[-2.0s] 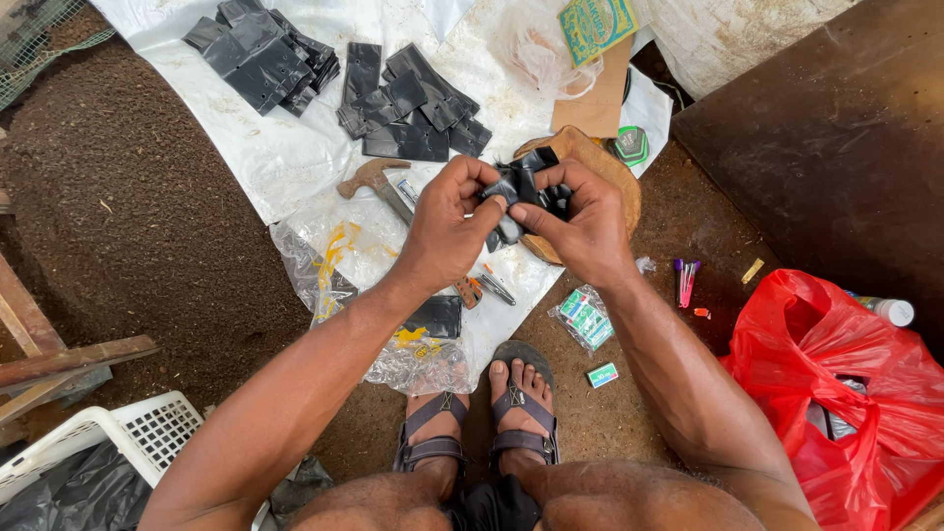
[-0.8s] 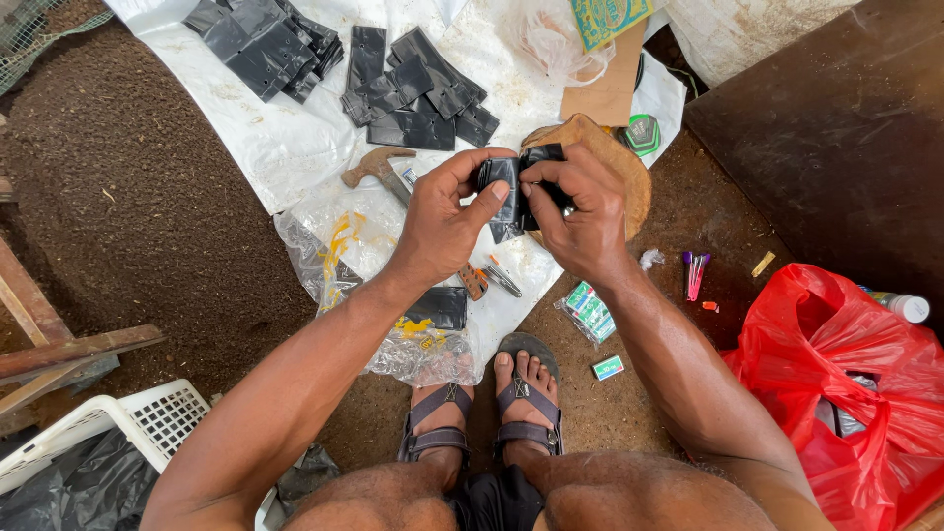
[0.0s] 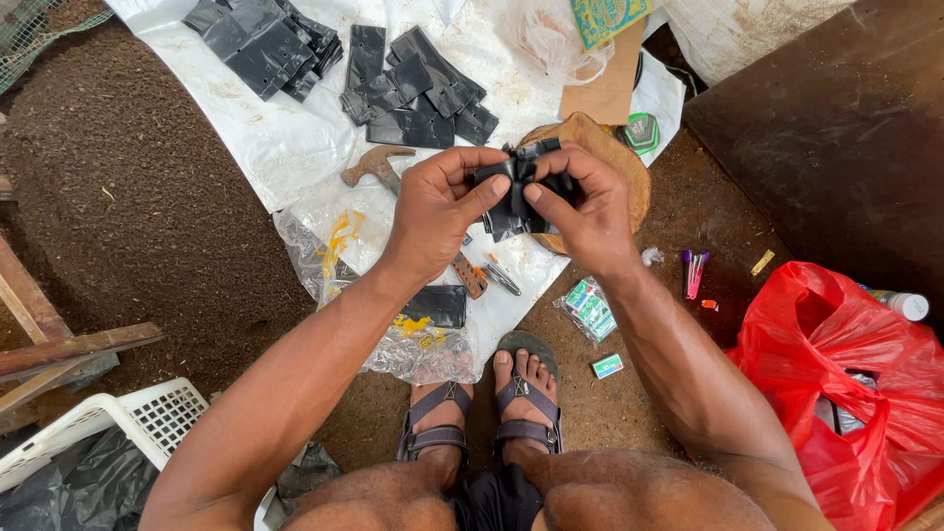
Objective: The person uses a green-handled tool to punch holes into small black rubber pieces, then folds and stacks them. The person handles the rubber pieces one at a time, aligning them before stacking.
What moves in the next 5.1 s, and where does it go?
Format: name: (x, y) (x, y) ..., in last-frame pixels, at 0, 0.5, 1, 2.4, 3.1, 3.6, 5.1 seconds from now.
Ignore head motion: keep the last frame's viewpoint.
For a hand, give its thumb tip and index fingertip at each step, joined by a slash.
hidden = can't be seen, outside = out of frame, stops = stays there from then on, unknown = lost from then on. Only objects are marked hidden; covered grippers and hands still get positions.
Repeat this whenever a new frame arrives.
right hand: (519, 195)/(529, 168) (511, 203)/(527, 148) (525, 186)/(536, 145) (517, 192)/(528, 189) (521, 185)/(539, 190) stops

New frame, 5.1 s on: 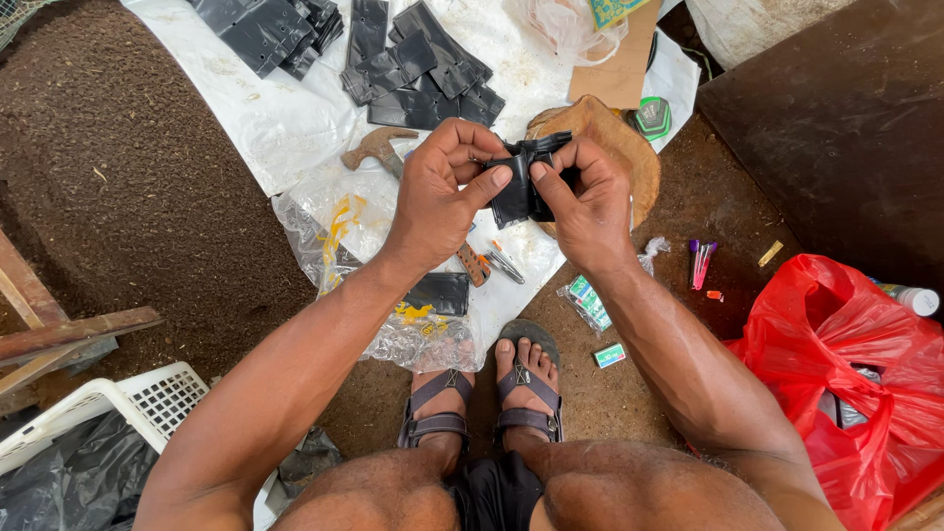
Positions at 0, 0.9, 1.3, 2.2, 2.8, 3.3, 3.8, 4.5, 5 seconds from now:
left hand: (510, 174)/(498, 149) (503, 168)/(513, 144) (509, 175)/(501, 140) (516, 176)/(512, 173) (517, 184)/(489, 196) (518, 185)/(495, 196) (505, 185)/(494, 151) (511, 186)/(495, 157) (522, 182)/(509, 176)
right hand: (535, 168)/(548, 181) (551, 178)/(555, 138) (515, 190)/(531, 179) (526, 173)/(540, 182) (528, 174)/(556, 191) (524, 178)/(549, 187) (548, 167)/(538, 159) (522, 198)/(535, 177) (530, 173)/(544, 183)

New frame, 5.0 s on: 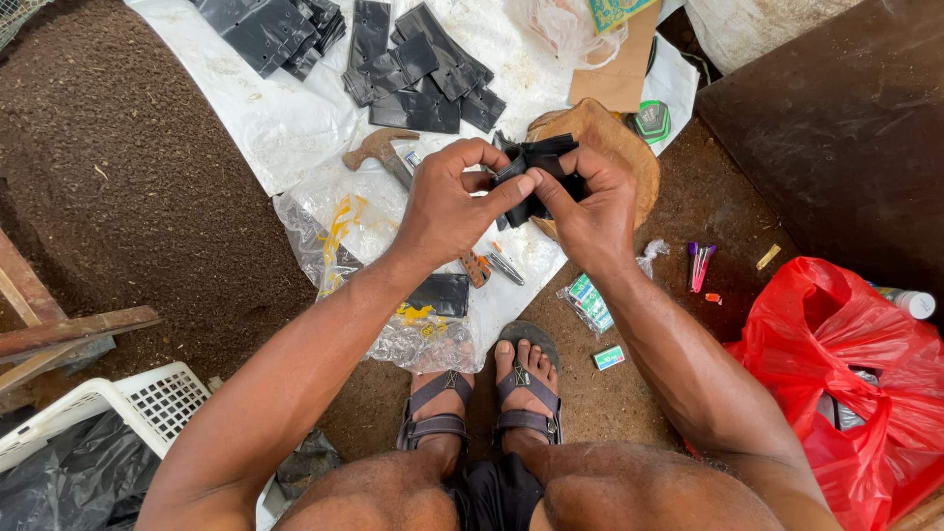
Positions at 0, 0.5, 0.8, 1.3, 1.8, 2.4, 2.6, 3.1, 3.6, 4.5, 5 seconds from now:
left hand: (526, 182)/(512, 176) (524, 186)/(505, 189) (524, 182)/(506, 177) (515, 176)/(497, 158) (517, 174)/(507, 154) (513, 177)/(498, 156) (515, 173)/(497, 157) (501, 161)/(496, 141) (507, 165)/(509, 151) (492, 164)/(494, 159) (478, 158)/(484, 167)
right hand: (534, 173)/(547, 183) (536, 172)/(558, 186) (536, 167)/(555, 171) (523, 190)/(538, 176) (506, 210)/(542, 168) (541, 172)/(554, 174) (546, 166)/(559, 170) (525, 185)/(533, 141) (526, 181)/(530, 168) (559, 165)/(554, 148) (569, 169)/(573, 143)

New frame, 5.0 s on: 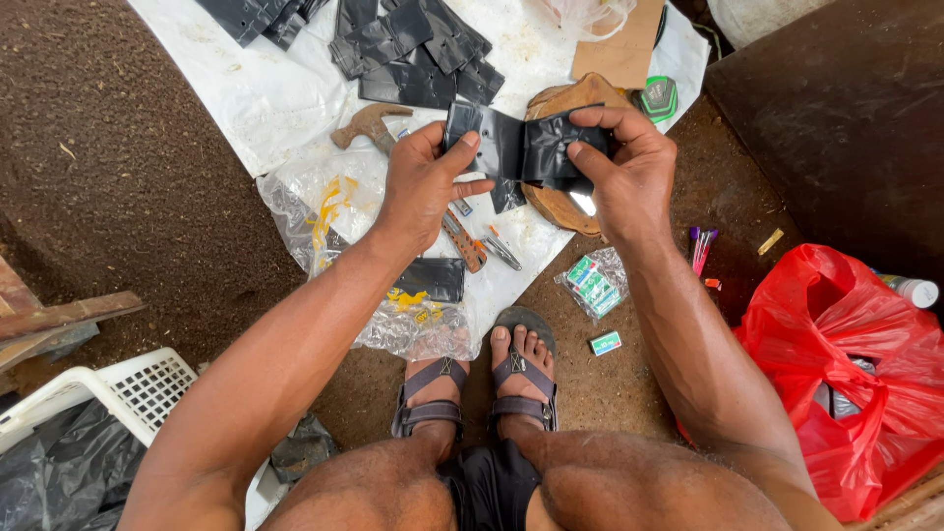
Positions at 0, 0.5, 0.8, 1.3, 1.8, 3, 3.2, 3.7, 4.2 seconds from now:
bundle of small black rubber pieces: (525, 148) (517, 163) (513, 164) (517, 169) (515, 175) (513, 160) (513, 163) (512, 165) (505, 171)
left hand: (474, 137)/(480, 147) (483, 160)/(488, 163) (503, 183)/(491, 161) (500, 174)/(499, 167) (502, 174)/(506, 177) (489, 149)/(496, 145) (509, 182)/(506, 147) (492, 175)/(491, 132) (500, 179)/(491, 149)
right hand: (570, 150)/(575, 122) (543, 170)/(541, 128) (513, 185)/(519, 162) (503, 189)/(512, 168) (517, 171)/(530, 173) (510, 181)/(510, 157) (515, 179)/(519, 167) (532, 166)/(522, 150) (497, 193)/(504, 158)

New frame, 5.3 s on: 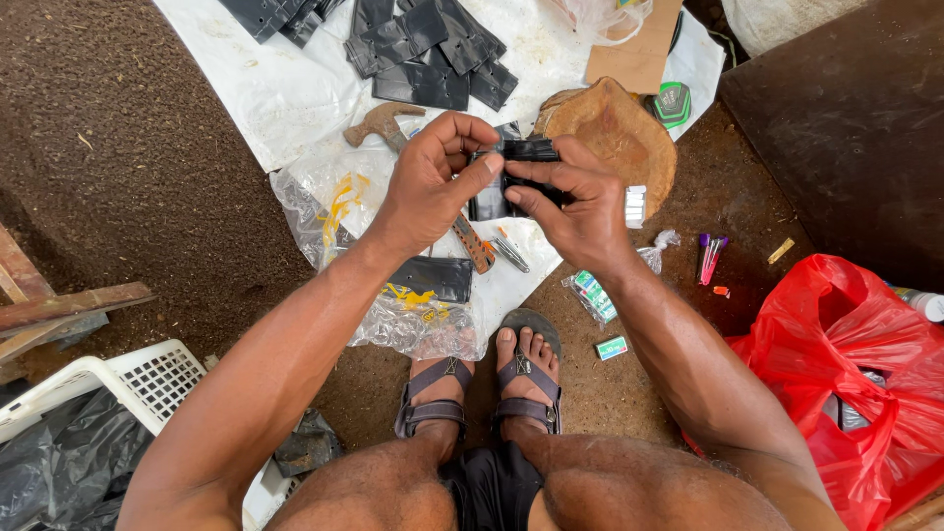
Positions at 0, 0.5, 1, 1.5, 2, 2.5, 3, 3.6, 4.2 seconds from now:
left hand: (499, 167)/(494, 140) (503, 189)/(497, 145) (496, 168)/(496, 165) (503, 175)/(492, 169) (497, 164)/(492, 169) (494, 160)/(486, 168) (494, 167)/(481, 139) (497, 170)/(486, 151) (500, 166)/(480, 144)
right hand: (507, 198)/(512, 165) (507, 189)/(515, 169) (519, 176)/(531, 170) (496, 203)/(514, 153) (508, 185)/(517, 169) (514, 178)/(515, 163) (501, 191)/(521, 158) (512, 181)/(527, 177) (521, 174)/(523, 157)

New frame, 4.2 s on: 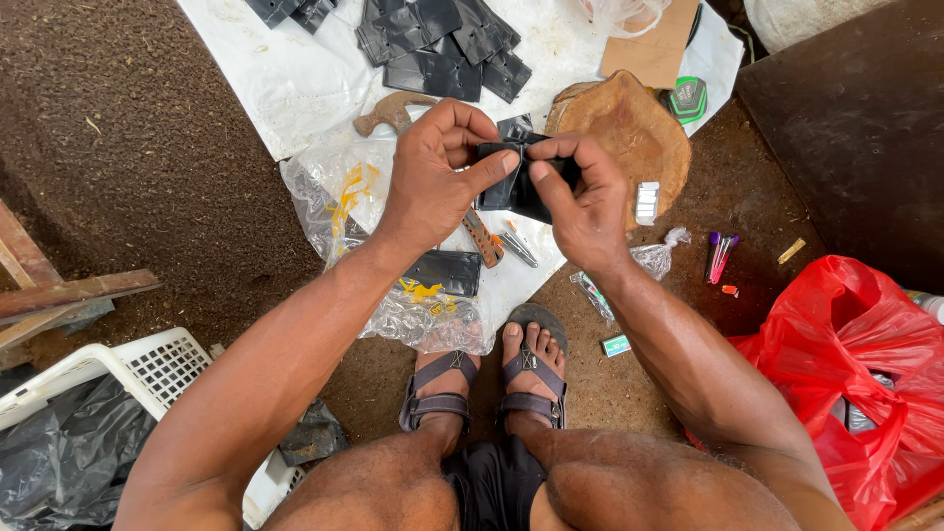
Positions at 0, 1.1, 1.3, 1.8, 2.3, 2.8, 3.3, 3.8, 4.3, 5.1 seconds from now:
left hand: (512, 160)/(493, 137) (506, 155)/(499, 144) (515, 162)/(503, 145) (508, 167)/(503, 172) (514, 172)/(498, 174) (505, 163)/(492, 135) (505, 162)/(508, 145) (506, 165)/(513, 148) (522, 169)/(509, 169) (517, 165)/(499, 148)
right hand: (533, 168)/(536, 151) (522, 181)/(528, 178) (532, 166)/(538, 177) (518, 172)/(536, 169) (530, 162)/(544, 169) (544, 152)/(542, 145) (531, 161)/(537, 163) (520, 164)/(537, 153) (533, 162)/(551, 169) (519, 178)/(541, 172)

